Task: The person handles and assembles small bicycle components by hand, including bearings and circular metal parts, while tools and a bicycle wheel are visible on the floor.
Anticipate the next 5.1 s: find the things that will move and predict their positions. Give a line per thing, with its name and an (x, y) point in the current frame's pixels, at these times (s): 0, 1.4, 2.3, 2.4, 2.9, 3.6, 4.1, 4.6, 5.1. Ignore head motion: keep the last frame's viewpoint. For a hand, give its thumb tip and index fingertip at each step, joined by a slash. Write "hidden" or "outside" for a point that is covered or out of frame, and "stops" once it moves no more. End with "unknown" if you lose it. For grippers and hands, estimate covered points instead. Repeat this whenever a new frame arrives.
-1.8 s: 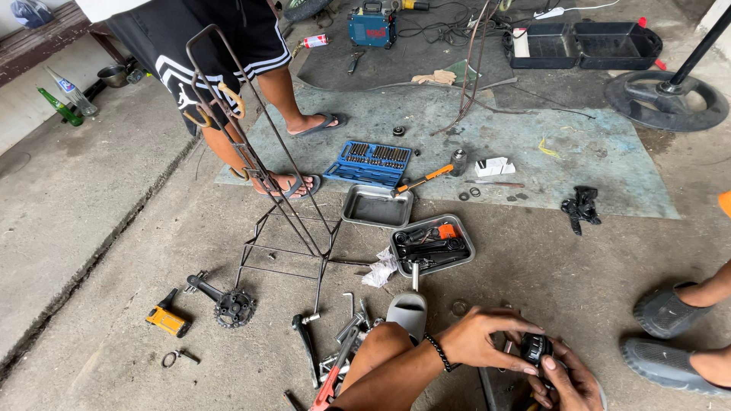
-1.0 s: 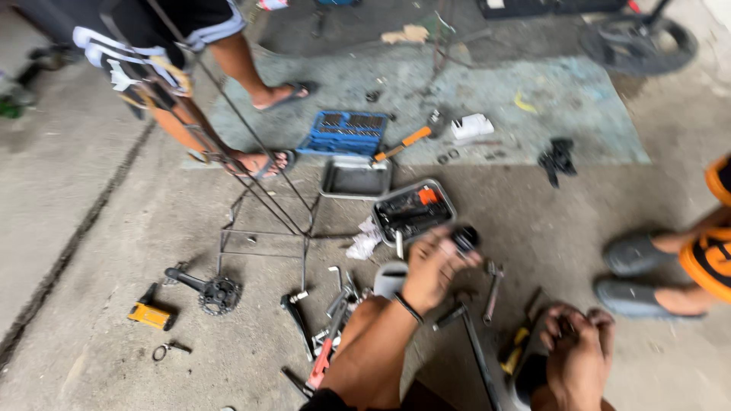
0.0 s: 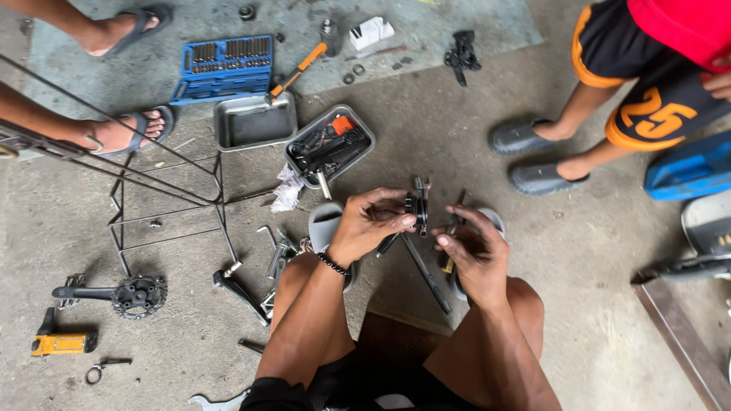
black notched bottom bracket cup: (411, 210) (434, 239) (435, 242) (435, 242) (436, 244) (431, 230) (431, 237) stops
black metal bearing ring: (423, 211) (446, 242) (448, 243) (447, 243) (448, 248) (463, 241) (444, 243) stops
left hand: (407, 217)/(408, 194) (431, 256)/(435, 218) (432, 265)/(437, 224) (432, 265)/(437, 224) (434, 265)/(438, 224) (425, 246)/(424, 212) (428, 256)/(429, 220) (431, 260)/(434, 220) (432, 261)/(436, 221)
right hand: (441, 237)/(453, 209) (434, 266)/(447, 228) (435, 265)/(451, 229) (435, 265)/(451, 229) (433, 264)/(446, 231) (453, 257)/(470, 226) (434, 264)/(446, 229) stops

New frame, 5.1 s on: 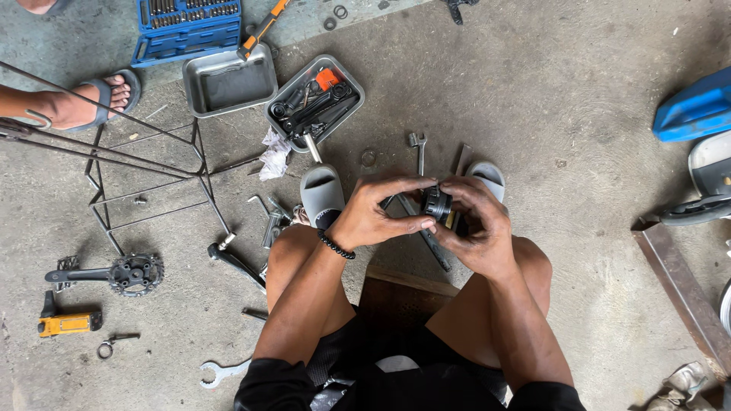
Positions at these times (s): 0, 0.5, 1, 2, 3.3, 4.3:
black notched bottom bracket cup: (431, 202) (429, 196) (428, 199) (438, 211) (457, 197) (450, 186)
black metal bearing ring: (444, 205) (457, 203) (442, 205) (450, 209) (466, 195) (452, 179)
left hand: (429, 225)/(432, 181) (424, 217)/(425, 178) (423, 206)/(421, 181) (434, 235)/(434, 188) (451, 221)/(447, 200) (454, 203)/(447, 186)
right hand: (428, 224)/(442, 187) (448, 219)/(463, 185) (432, 225)/(448, 188) (452, 229)/(450, 192) (462, 215)/(471, 180) (470, 188)/(459, 171)

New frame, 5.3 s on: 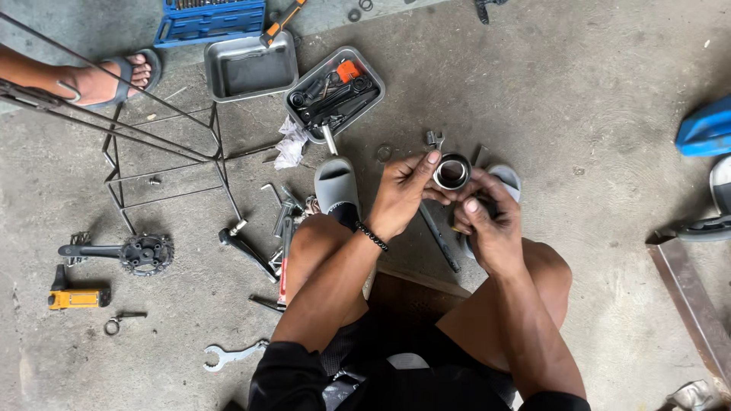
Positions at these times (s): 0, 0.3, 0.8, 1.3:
black metal bearing ring: (451, 172) (458, 179) (462, 174) (380, 112)
left hand: (432, 156)/(450, 165) (441, 162)/(453, 166) (454, 178)/(458, 152) (380, 122)/(381, 95)
right hand: (472, 202)/(471, 175) (466, 196)/(468, 176) (454, 199)/(472, 175) (471, 98)/(470, 72)

